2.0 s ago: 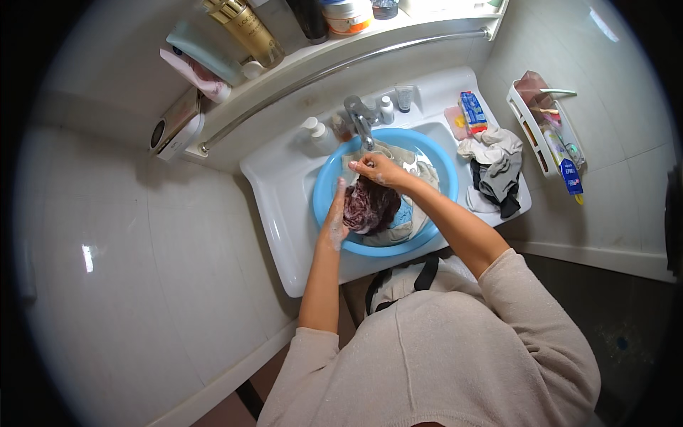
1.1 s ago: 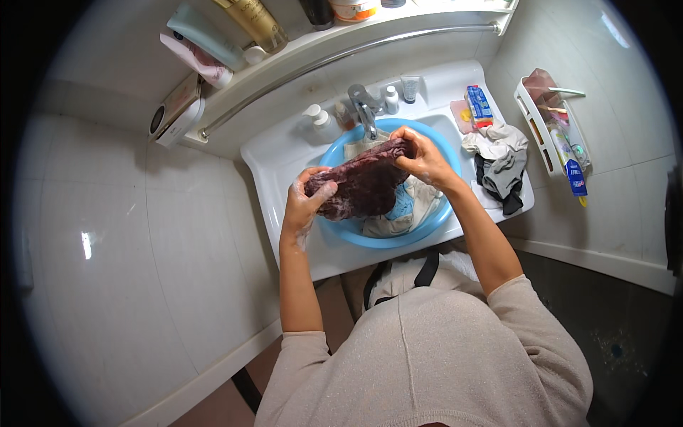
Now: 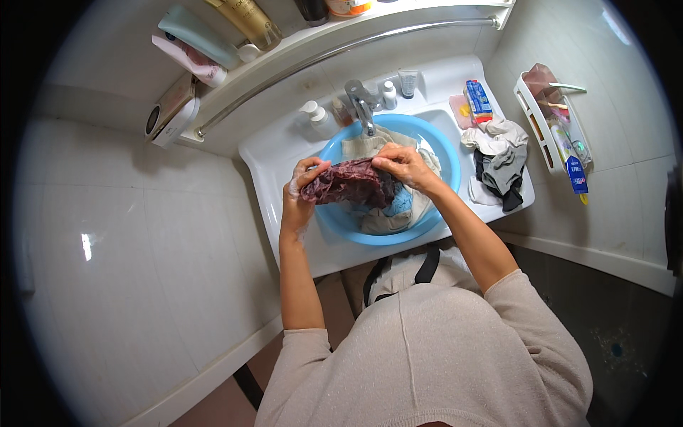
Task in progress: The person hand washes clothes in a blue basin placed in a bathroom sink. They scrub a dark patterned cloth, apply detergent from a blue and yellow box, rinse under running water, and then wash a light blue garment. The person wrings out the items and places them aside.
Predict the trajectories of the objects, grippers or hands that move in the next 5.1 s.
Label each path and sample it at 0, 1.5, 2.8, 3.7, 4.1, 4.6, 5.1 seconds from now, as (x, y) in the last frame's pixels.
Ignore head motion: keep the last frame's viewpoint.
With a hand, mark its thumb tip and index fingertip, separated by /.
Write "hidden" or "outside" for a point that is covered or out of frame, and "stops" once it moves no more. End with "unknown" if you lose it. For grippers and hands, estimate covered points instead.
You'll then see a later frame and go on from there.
dark maroon patterned cloth: (350, 184) (347, 188) (344, 188) (383, 190) (389, 180) (346, 178) (395, 168)
left hand: (328, 181)/(331, 164) (305, 173)/(304, 174) (315, 208)/(309, 187) (332, 213)/(334, 203) (353, 213)/(354, 203) (299, 170)/(299, 163) (371, 197)/(355, 173)
right hand: (374, 166)/(373, 168) (377, 211)/(376, 205) (399, 178)/(394, 168) (428, 213)/(432, 210) (375, 217)/(364, 185) (380, 151)/(379, 140) (368, 182)/(358, 163)

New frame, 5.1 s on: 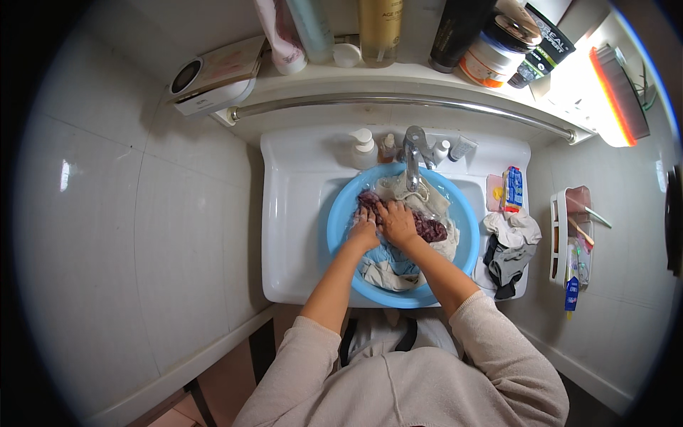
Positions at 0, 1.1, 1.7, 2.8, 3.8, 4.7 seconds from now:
dark maroon patterned cloth: (411, 221) (376, 248) (387, 231) (384, 229) (407, 246) (390, 223)
left hand: (377, 239)/(369, 209) (357, 199)/(370, 213) (376, 224)/(367, 201) (360, 206)/(362, 209) (375, 206)/(388, 215) (347, 195)/(347, 194)
right hand: (380, 225)/(378, 203) (363, 235)/(369, 231) (381, 216)/(385, 204) (387, 195)/(393, 198) (369, 229)/(377, 233) (448, 222)/(438, 212)

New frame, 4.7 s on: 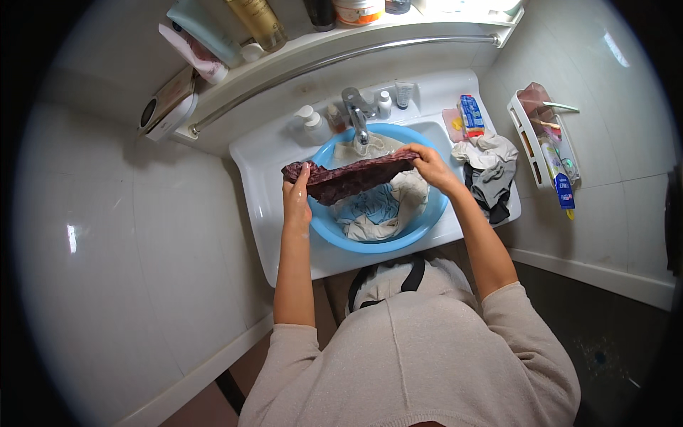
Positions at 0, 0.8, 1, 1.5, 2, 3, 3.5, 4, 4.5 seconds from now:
dark maroon patterned cloth: (352, 177) (378, 195) (383, 194) (377, 193) (378, 193) (392, 200) (370, 184) (365, 168) (377, 193)
left hand: (306, 164)/(307, 165) (349, 232)/(347, 222) (362, 197)/(363, 187) (349, 196)/(345, 187) (359, 231)/(339, 216) (369, 192)/(361, 177) (301, 162)/(301, 156) (280, 155)/(300, 153) (319, 196)/(319, 196)
right hand: (408, 160)/(395, 153) (432, 203)/(426, 200) (428, 207)/(425, 203) (381, 196)/(388, 187) (412, 196)/(418, 200) (416, 239)/(414, 234) (456, 150)/(455, 149) (466, 108)/(461, 113) (427, 208)/(432, 207)

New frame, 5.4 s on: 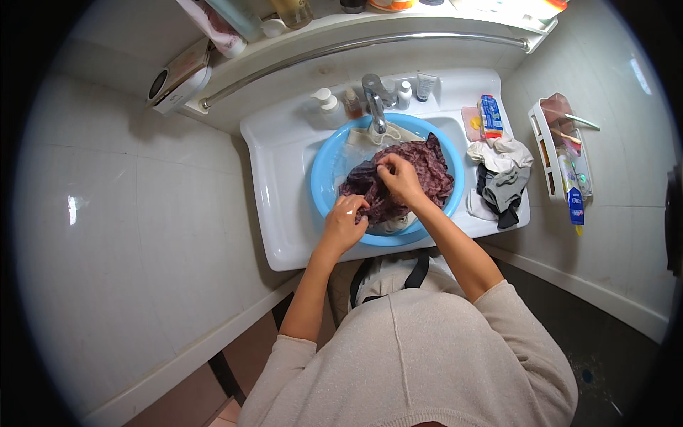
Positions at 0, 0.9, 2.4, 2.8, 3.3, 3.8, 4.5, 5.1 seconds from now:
dark maroon patterned cloth: (403, 179) (371, 183) (391, 181) (405, 175) (407, 178) (412, 178) (375, 200) (402, 176)
laundry soap in blue and yellow pack: (490, 116) (490, 116) (501, 118) (375, 175) (354, 182) (368, 165) (411, 178) (392, 221)
left hand: (364, 217)/(362, 207) (314, 154)/(331, 154) (342, 166)/(365, 162) (322, 165)/(358, 161) (328, 168)/(353, 160) (335, 167)/(361, 157) (374, 187)/(379, 173) (328, 174)/(355, 163)
right hand: (375, 167)/(380, 165) (417, 170)/(423, 157) (493, 130)/(491, 130) (360, 201)/(361, 161) (356, 191)/(354, 153) (361, 176)/(365, 140) (391, 161)/(387, 156) (376, 213)/(368, 201)

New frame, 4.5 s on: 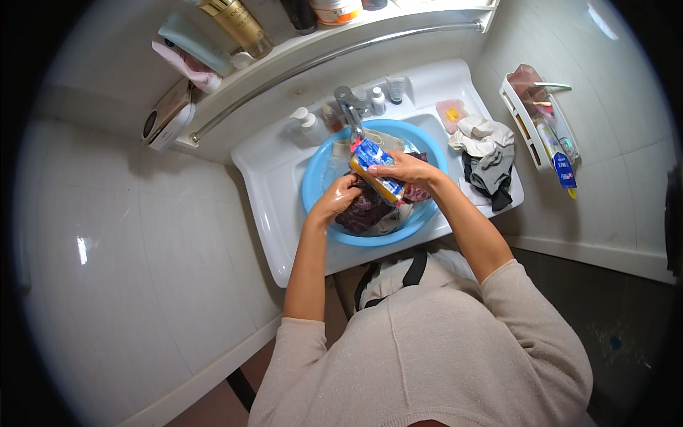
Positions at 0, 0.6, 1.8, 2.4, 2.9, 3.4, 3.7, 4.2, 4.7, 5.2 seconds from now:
dark maroon patterned cloth: (366, 205) (388, 178) (383, 182) (378, 183) (381, 185) (355, 189) (380, 180) (384, 180) (337, 182) (338, 182)
laundry soap in blue and yellow pack: (377, 170) (366, 208) (328, 199) (324, 215) (336, 200) (380, 172) (331, 191) (345, 169) (373, 187) (374, 200)
left hand: (362, 192)/(366, 179) (318, 187)/(341, 173) (305, 208)/(334, 191) (299, 213)/(328, 199) (323, 202)/(335, 196) (324, 195)/(331, 184) (310, 192)/(321, 182) (328, 193)/(337, 182) (295, 178)/(308, 168) (301, 181)/(320, 164)
right hand: (371, 164)/(369, 160) (363, 215)/(357, 205) (341, 212)/(336, 180) (333, 229)/(327, 196) (339, 211)/(342, 179) (373, 170)/(380, 164) (330, 204)/(337, 174) (344, 181)/(353, 157) (364, 188)/(367, 188) (368, 195)/(367, 202)

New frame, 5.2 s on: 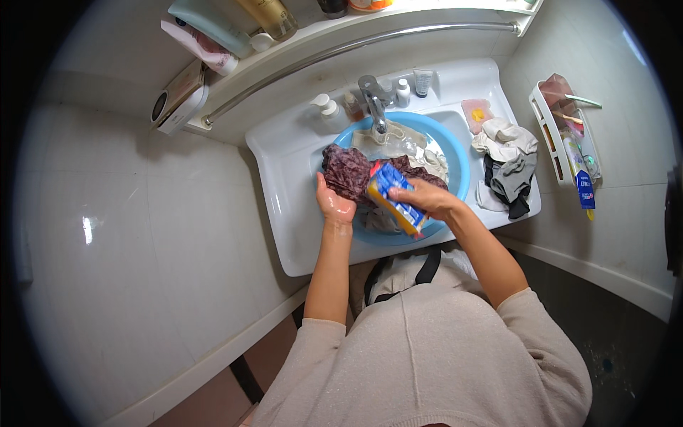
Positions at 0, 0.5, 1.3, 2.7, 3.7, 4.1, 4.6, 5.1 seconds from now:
dark maroon patterned cloth: (357, 174) (383, 194) (380, 194) (369, 173) (373, 176) (370, 175) (362, 193) (371, 178)
laundry soap in blue and yellow pack: (396, 199) (345, 165) (350, 159) (347, 165) (346, 183) (351, 185) (378, 167) (345, 190)
left hand: (319, 169)/(341, 154) (334, 170)/(351, 157) (334, 172)/(351, 158) (312, 168)/(336, 153) (332, 179)/(346, 169) (331, 183)/(352, 174) (345, 173)/(359, 168) (321, 183)/(347, 174)
right hand: (389, 193)/(387, 198) (351, 176)/(356, 155) (353, 174)/(356, 144) (346, 186)/(357, 163) (353, 196)/(350, 163) (355, 201)/(357, 168) (372, 168)/(387, 154) (350, 206)/(353, 176)

